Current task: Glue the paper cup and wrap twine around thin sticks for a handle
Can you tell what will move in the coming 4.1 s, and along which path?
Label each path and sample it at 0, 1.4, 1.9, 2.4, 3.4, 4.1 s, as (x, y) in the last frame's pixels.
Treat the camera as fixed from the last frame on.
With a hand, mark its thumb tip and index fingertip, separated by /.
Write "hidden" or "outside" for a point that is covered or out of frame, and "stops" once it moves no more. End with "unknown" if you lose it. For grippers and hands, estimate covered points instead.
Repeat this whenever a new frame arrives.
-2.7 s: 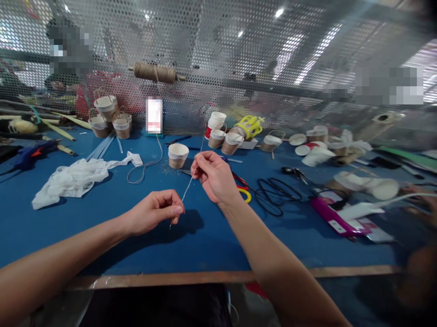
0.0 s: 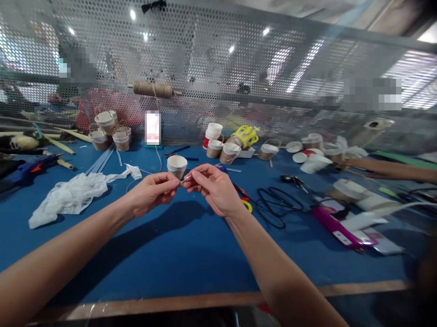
thin twisted translucent sticks: (182, 182) (180, 185) (180, 188) (181, 189) (180, 187) (178, 190)
left hand: (181, 181)/(175, 189) (179, 187)/(176, 196) (181, 190)/(175, 199) (178, 189)/(183, 197) (175, 190)/(172, 196) (176, 191)/(168, 199)
right hand: (192, 171)/(193, 173) (188, 174)/(191, 175) (186, 177)/(191, 177) (187, 178)/(190, 179) (183, 180)/(187, 181) (182, 183)/(185, 186)

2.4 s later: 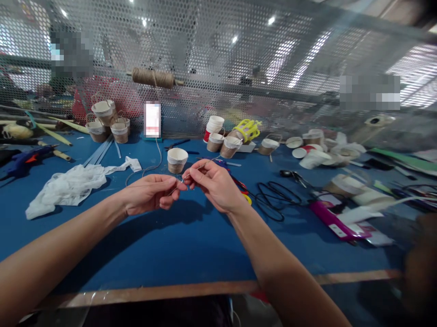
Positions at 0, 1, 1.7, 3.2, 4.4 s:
left hand: (180, 181)/(185, 189) (176, 182)/(173, 188) (177, 183)/(169, 191) (178, 178)/(180, 188) (182, 186)/(169, 192)
right hand: (189, 170)/(192, 171) (185, 171)/(189, 173) (184, 174)/(187, 178) (189, 170)/(192, 172) (191, 164)/(192, 171)

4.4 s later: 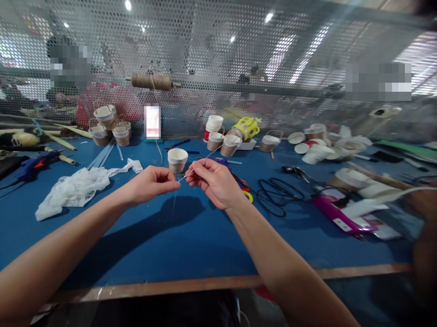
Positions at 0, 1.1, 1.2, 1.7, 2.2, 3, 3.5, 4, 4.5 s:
left hand: (182, 184)/(170, 190) (178, 183)/(181, 194) (178, 183)/(179, 194) (181, 189)/(172, 193) (177, 181)/(176, 189) (178, 185)/(181, 190) (180, 188)/(171, 192) stops
right hand: (190, 163)/(191, 170) (184, 173)/(189, 173) (184, 173)/(189, 173) (182, 173)/(188, 174) (186, 169)/(191, 170) (188, 166)/(193, 166) (184, 168)/(191, 169) (186, 168)/(192, 168) (189, 165)/(194, 165)

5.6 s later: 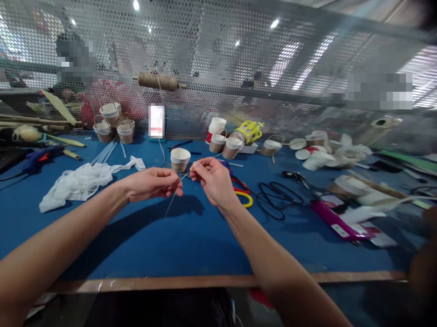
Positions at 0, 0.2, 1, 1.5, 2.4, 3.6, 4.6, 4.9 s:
left hand: (181, 178)/(177, 187) (183, 188)/(175, 191) (175, 185)/(171, 188) (186, 191)/(175, 194) (179, 189)/(171, 192) (176, 189)/(171, 198) (174, 187)/(168, 194) (178, 193)/(171, 201)

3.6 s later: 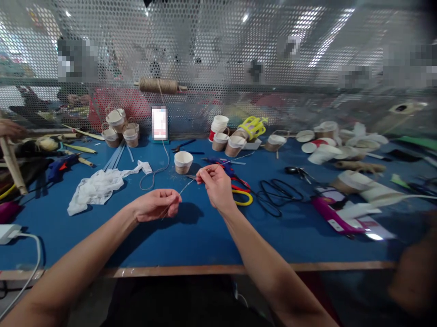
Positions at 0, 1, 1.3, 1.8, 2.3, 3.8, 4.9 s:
thin twisted translucent sticks: (197, 176) (198, 176) (198, 176) (200, 175) (198, 176) (201, 175) (208, 171)
left hand: (179, 197)/(176, 203) (177, 193)/(173, 200) (182, 200)/(176, 205) (176, 190)/(175, 199) (172, 195)/(168, 198) (181, 204)/(174, 208) (173, 194)/(172, 196)

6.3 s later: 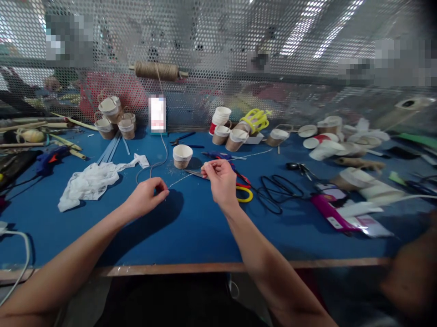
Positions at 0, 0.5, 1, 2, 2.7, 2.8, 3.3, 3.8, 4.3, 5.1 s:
left hand: (168, 191)/(165, 194) (166, 177)/(171, 188) (166, 191)/(164, 195) (167, 190)/(162, 195) (168, 190)/(164, 192) (172, 191)/(169, 193) (171, 190)/(175, 198) (175, 193)/(166, 198) (171, 185)/(164, 187) (168, 183)/(170, 190)
right hand: (204, 162)/(207, 164) (209, 160)/(213, 162) (204, 162)/(208, 165) (206, 162)/(209, 164) (208, 161)/(211, 163) (209, 160)/(212, 163) (210, 159)/(215, 162) stops

